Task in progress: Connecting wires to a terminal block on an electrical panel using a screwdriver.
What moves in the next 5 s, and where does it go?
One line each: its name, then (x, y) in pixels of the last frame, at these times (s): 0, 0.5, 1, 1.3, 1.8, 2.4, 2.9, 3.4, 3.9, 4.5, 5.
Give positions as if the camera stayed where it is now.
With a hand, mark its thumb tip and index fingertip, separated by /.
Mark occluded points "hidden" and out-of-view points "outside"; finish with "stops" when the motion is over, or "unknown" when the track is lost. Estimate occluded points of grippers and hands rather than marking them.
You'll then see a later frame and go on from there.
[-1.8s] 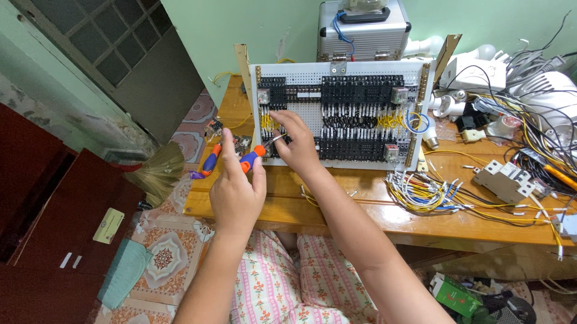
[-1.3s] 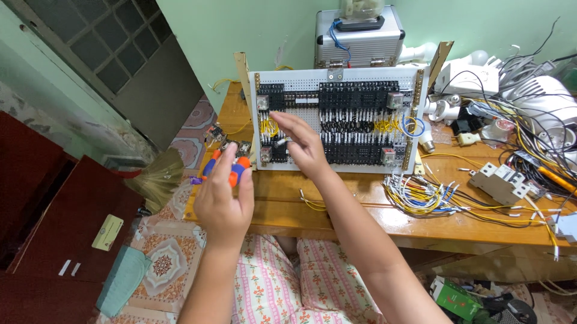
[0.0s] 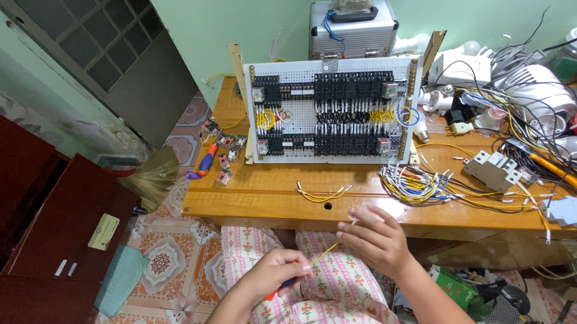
orange and blue screwdriver: (283, 285) (292, 259) (285, 260) (295, 277) (284, 266) (281, 196) (280, 195) (229, 216) stops
short yellow wire: (328, 250) (331, 239) (329, 241) (333, 256) (330, 279) (319, 203) (312, 202) (316, 202) hidden hidden hidden
small bunch of yellow wires: (322, 197) (322, 197) (322, 197) (322, 197) (322, 197) (322, 197) (313, 198) (322, 199) (404, 186) (408, 184) hidden
left hand: (306, 269)/(311, 277) (310, 256)/(318, 260) (302, 256)/(305, 253) (316, 287)/(318, 288) (308, 278)/(308, 276) (296, 199)/(300, 198) (294, 198)/(299, 195) (283, 190)/(283, 187) stops
right hand: (341, 242)/(337, 233) (356, 224)/(348, 216) (350, 227)/(345, 221) (344, 230)/(339, 227) (345, 269)/(344, 270) (345, 196)/(342, 197) (324, 204)/(325, 201) (324, 202)/(329, 202) (406, 190)/(407, 189) (400, 201)/(400, 186) (398, 199)/(400, 185)

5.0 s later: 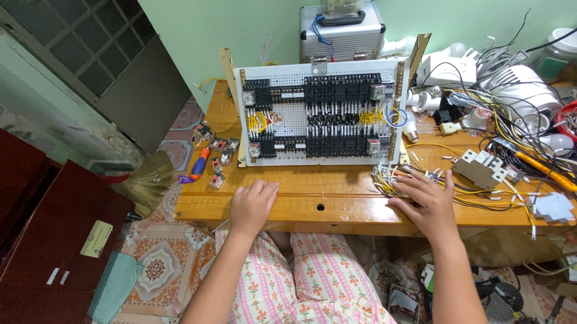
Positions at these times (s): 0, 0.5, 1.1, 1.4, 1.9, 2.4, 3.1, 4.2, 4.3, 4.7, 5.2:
orange and blue screwdriver: (223, 223) (222, 221) (204, 159) (220, 119) (234, 116) (247, 110) (243, 107) (234, 152) (236, 152) (238, 154) (248, 151)
left hand: (277, 190)/(276, 187) (272, 187)/(272, 182) (209, 157)/(193, 133) (223, 118)/(213, 106) (240, 116)/(234, 112) (249, 109)/(243, 104) (246, 111)/(231, 81) (235, 156)/(228, 151) (235, 156)/(229, 151) (238, 159)/(232, 152) (250, 157)/(247, 148)
right hand: (390, 199)/(392, 184) (299, 161)/(295, 154) (251, 120)/(258, 118) (254, 121)/(254, 119) (258, 124)/(258, 124) (260, 127)/(261, 126) (258, 129)/(261, 131) (263, 127)/(264, 115) (263, 127)/(263, 114) (260, 132)/(260, 127) (260, 132)/(258, 125)

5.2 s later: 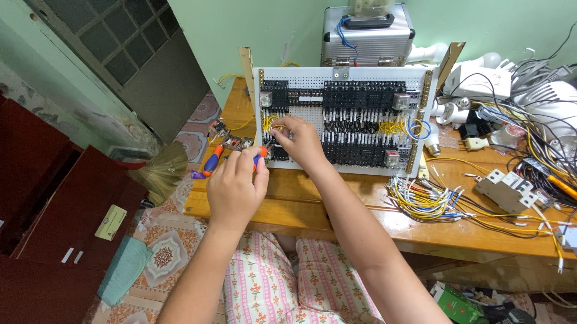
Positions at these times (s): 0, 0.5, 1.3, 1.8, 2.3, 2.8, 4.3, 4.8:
orange and blue screwdriver: (261, 153) (255, 155) (252, 155) (255, 155) (255, 154) (239, 180) (273, 272) (289, 272)
short yellow wire: (275, 124) (277, 125) (279, 123) (275, 123) (275, 121) (281, 119) (321, 273) (334, 263)
left hand: (261, 160)/(259, 150) (254, 164)/(230, 130) (252, 159)/(234, 134) (256, 161)/(243, 135) (256, 159)/(244, 136) (227, 191)/(221, 183) (296, 271)/(299, 272) (310, 273)/(311, 270)
right hand: (275, 133)/(273, 126) (276, 130)/(274, 127) (280, 121)/(277, 122) (275, 124)/(274, 122) (277, 119)/(278, 120) (276, 119)/(278, 118) (339, 292)/(340, 292) (361, 264)/(355, 258)

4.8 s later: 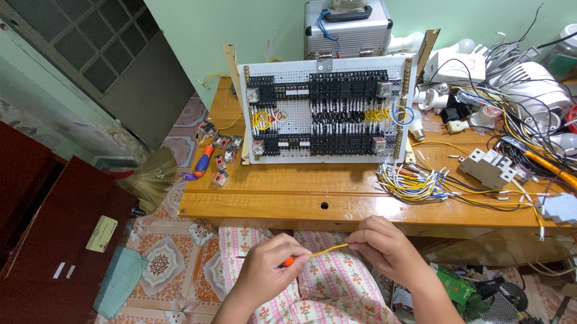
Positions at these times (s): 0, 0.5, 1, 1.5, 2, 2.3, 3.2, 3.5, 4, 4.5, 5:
orange and blue screwdriver: (285, 262) (305, 268) (294, 274) (280, 258) (267, 244) (274, 245) (294, 248) (286, 234) (231, 189) (226, 112) (242, 110)
short yellow wire: (328, 249) (332, 257) (332, 272) (343, 278) (337, 278) (346, 252) (411, 181) hidden hidden hidden hidden
left hand: (305, 261)/(306, 258) (327, 270)/(333, 253) (316, 273)/(318, 271) (322, 277)/(323, 276) (323, 276)/(324, 275) (319, 254)/(326, 247) (310, 245)/(314, 230) (297, 240)/(296, 209) (231, 194)/(219, 188) (229, 113)/(220, 112) (251, 117)/(243, 109)
right hand: (354, 248)/(348, 243) (349, 262)/(344, 255) (355, 274)/(347, 274) (370, 280)/(361, 279) (359, 281)/(348, 280) (374, 255)/(365, 251) (425, 193)/(419, 178) (388, 186)/(383, 177) (280, 134)/(274, 130) (258, 113)/(260, 112) (257, 111)/(260, 111)

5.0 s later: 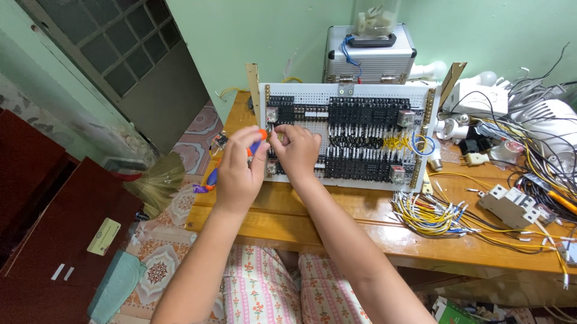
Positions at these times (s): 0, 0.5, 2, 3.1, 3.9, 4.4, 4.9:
orange and blue screwdriver: (261, 136) (264, 127) (258, 131) (258, 139) (246, 172) (253, 173) (264, 174)
left hand: (268, 143)/(261, 134) (265, 123)/(255, 125) (262, 141)/(240, 104) (257, 146)/(245, 123) (247, 175)/(236, 157) (253, 179)/(247, 170) (266, 181)/(265, 172)
right hand: (273, 133)/(276, 133) (273, 136)/(275, 132) (277, 136)/(277, 139) (285, 137)/(282, 137) (275, 150)/(272, 141) stops

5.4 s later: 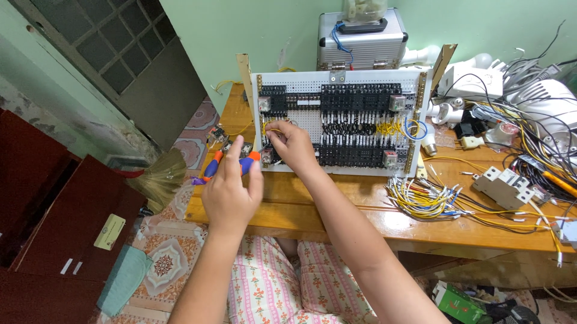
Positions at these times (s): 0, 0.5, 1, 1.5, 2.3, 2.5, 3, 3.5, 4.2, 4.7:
orange and blue screwdriver: (252, 158) (255, 158) (251, 159) (249, 161) (282, 260) (275, 264) (269, 284) (243, 283) (229, 279) (262, 285)
short yellow wire: (274, 130) (276, 129) (276, 129) (280, 127) (305, 242) (311, 250) (310, 274) (315, 269) (313, 265) (312, 283)
left hand: (255, 162)/(242, 136) (258, 163)/(243, 141) (254, 165)/(238, 145) (253, 161)/(239, 145) (308, 255)/(302, 246) (301, 255)/(303, 249) (292, 277)/(296, 267) (287, 280)/(292, 270) (285, 270)/(289, 266) (285, 284)/(288, 277)
right hand: (271, 137)/(266, 130) (273, 131)/(268, 125) (272, 131)/(269, 125) (273, 125)/(271, 121) (311, 247)/(307, 241) (323, 255)/(308, 241) (327, 279)/(324, 276) (343, 267)/(337, 261) (338, 264)/(341, 259) (338, 281)/(339, 279)

